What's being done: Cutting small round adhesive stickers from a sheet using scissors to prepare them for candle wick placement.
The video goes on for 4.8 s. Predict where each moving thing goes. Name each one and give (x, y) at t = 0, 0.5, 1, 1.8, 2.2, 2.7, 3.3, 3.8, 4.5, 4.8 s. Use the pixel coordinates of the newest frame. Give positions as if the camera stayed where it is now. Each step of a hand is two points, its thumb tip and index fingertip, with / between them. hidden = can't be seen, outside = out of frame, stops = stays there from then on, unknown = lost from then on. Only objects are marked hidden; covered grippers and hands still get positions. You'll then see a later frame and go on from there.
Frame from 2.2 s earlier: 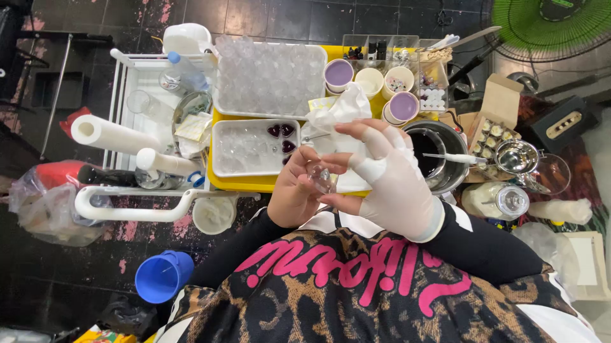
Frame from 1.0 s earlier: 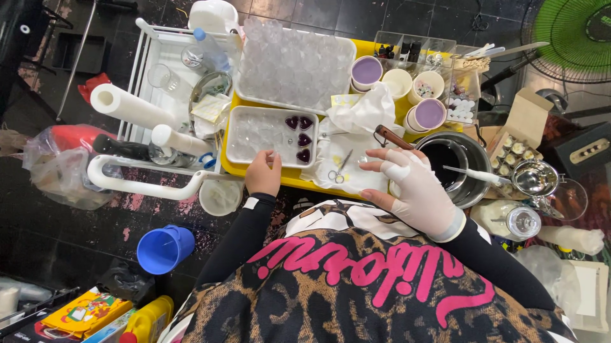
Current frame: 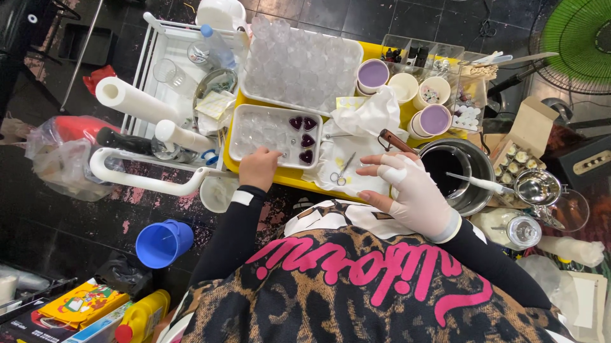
small wick with metal base: hidden hidden hidden (333, 168) (346, 165) (351, 161) (353, 158) (372, 153) (393, 164) (389, 168)
left hand: (275, 158)/(280, 155) (281, 162)/(277, 164) (290, 156)/(278, 161) (314, 136)/(349, 133) (318, 134)/(353, 126) (347, 162)/(345, 161) (350, 163)/(352, 158) (330, 157)/(328, 156) (335, 170)/(331, 167) (305, 150)/(302, 149)
right hand: (362, 198)/(359, 175) (367, 199)/(365, 174) (368, 201)/(366, 177) (336, 182)/(338, 161) (349, 177)/(353, 165) (357, 164)/(358, 168) (360, 167)/(360, 157) (379, 160)/(380, 154) (401, 171)/(399, 167) (395, 174)/(395, 171)

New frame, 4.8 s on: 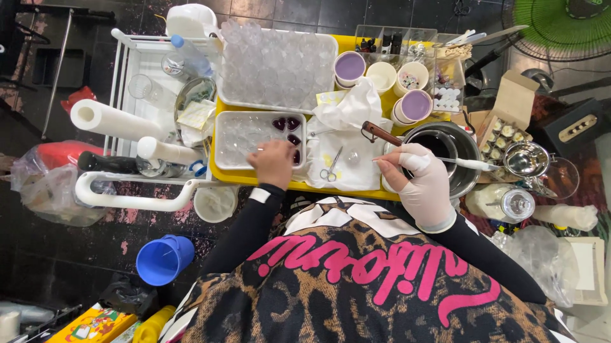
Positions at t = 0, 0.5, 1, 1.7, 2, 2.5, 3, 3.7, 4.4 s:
clear plastic heart candle cup: hidden hidden hidden (266, 137) (316, 148) (351, 170) (348, 193) (360, 198) (360, 200)
small wick with metal base: (374, 160) (357, 164) (363, 164) (364, 162) (342, 180) (354, 173) (353, 191) (363, 200) (362, 201)
left hand: (293, 150)/(289, 149) (275, 148)/(263, 138) (272, 145)/(261, 139) (269, 134)/(264, 134) (317, 157)/(321, 148) (352, 193)/(357, 157) (354, 210)/(358, 173) (361, 221)/(368, 179) (360, 222)/(368, 180)
right hand: (381, 166)/(381, 162) (364, 170)/(361, 166) (368, 169)/(367, 167) (369, 166)/(368, 164) (351, 189)/(352, 182) (365, 180)/(362, 175) (367, 193)/(365, 185) (374, 200)/(377, 198) (371, 201)/(374, 202)

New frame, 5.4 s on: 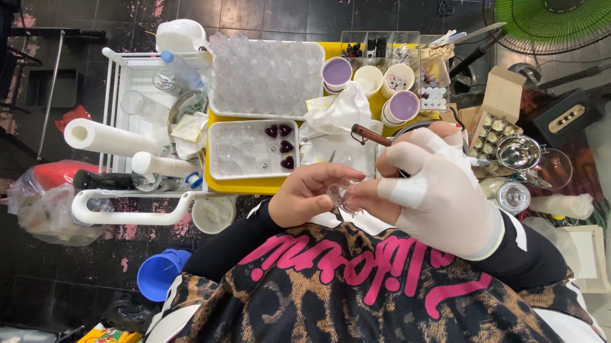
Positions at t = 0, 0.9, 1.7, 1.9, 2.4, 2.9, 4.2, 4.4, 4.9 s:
clear plastic heart candle cup: (342, 193) (344, 189) (345, 187) (337, 182) (275, 169) (282, 173) (323, 177) stops
small wick with metal base: (344, 195) (341, 189) (342, 187) (338, 185) (274, 167) (280, 172) (321, 176) (319, 175) (324, 175)
left hand: (332, 202)/(358, 174) (336, 207)/(353, 166) (337, 204)/(350, 165) (333, 197)/(346, 159) (259, 176)/(283, 151) (265, 178)/(284, 156) (309, 177)/(322, 164) (307, 177)/(320, 163) (314, 175)/(327, 163)
right hand: (355, 209)/(356, 194) (348, 200)/(351, 189) (350, 198)/(353, 186) (349, 191)/(356, 177) (343, 161)/(342, 161) (341, 152)/(340, 154) (421, 40)/(426, 33) (421, 39)/(427, 35) (421, 38)/(425, 44)

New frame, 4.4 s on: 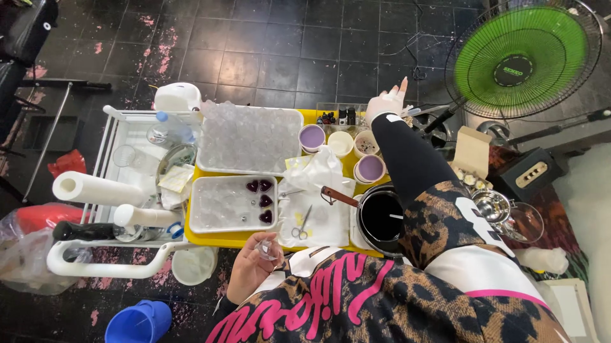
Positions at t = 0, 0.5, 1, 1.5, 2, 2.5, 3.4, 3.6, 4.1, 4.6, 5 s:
clear plastic heart candle cup: (269, 250) (273, 250) (278, 248) (301, 227) (303, 258) (293, 271) (292, 274) (291, 274) (290, 274) (292, 274) (292, 269)
small wick with metal base: (267, 249) (272, 249) (276, 246) (299, 227) hidden hidden hidden hidden hidden hidden hidden
left hand: (254, 252)/(271, 235) (261, 250)/(277, 235) (265, 247)/(283, 234) (291, 234)/(304, 213) (297, 273)/(309, 232) (287, 287)/(302, 243) (287, 290)/(300, 247) (287, 290)/(300, 247) (285, 293)/(301, 248) (287, 292)/(305, 247) (290, 283)/(313, 242)
right hand: (374, 112)/(381, 108) (374, 112)/(379, 116) (371, 121)/(369, 123) (357, 141)/(361, 137) (319, 275)/(322, 269) (310, 288)/(306, 278) (307, 290)/(304, 279) (305, 289)/(303, 280) (299, 289)/(295, 276) (295, 288)/(294, 282) (299, 297)/(302, 284)

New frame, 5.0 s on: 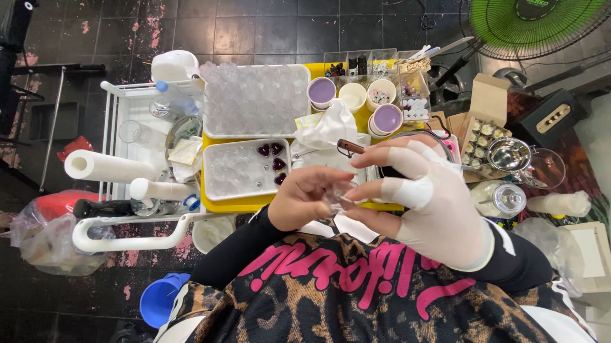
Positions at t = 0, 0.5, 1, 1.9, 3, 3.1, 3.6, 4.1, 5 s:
clear plastic heart candle cup: (337, 197) (330, 198) (335, 188) (333, 195) (333, 197) (333, 197) (326, 186) (322, 191) (324, 198)
small wick with metal base: hidden (331, 194) hidden hidden hidden hidden (324, 182) (322, 189) (326, 197)
left hand: (332, 216)/(350, 178) (317, 194)/(348, 180) (322, 200)/(342, 170) (337, 213)/(341, 174) (331, 216)/(329, 183) (330, 216)/(329, 182) (306, 187)/(327, 164) (302, 185)/(321, 173) (314, 193)/(333, 183)
right hand: (352, 214)/(358, 196) (347, 209)/(345, 191) (344, 197)/(351, 187) (349, 199)/(349, 190) (342, 207)/(344, 196) (342, 207)/(346, 196) (351, 196)/(357, 180) (334, 215)/(340, 190) (335, 212)/(337, 196)

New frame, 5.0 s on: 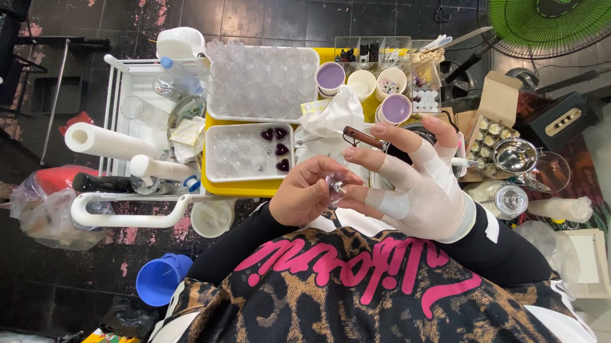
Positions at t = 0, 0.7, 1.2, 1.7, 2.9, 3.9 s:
clear plastic heart candle cup: (334, 188) (331, 181) (322, 178) (307, 179) hidden hidden
small wick with metal base: (336, 187) (330, 176) (321, 176) hidden hidden hidden
left hand: (323, 182)/(343, 173) (321, 179)/(328, 168) (315, 179)/(323, 165) (296, 184)/(299, 177) (251, 153)/(246, 154) (287, 152)/(280, 155)
right hand: (346, 202)/(349, 186) (335, 201)/(332, 168) (327, 195)/(325, 170) (315, 205)/(306, 163) (340, 199)/(336, 173) (386, 167)/(377, 161)

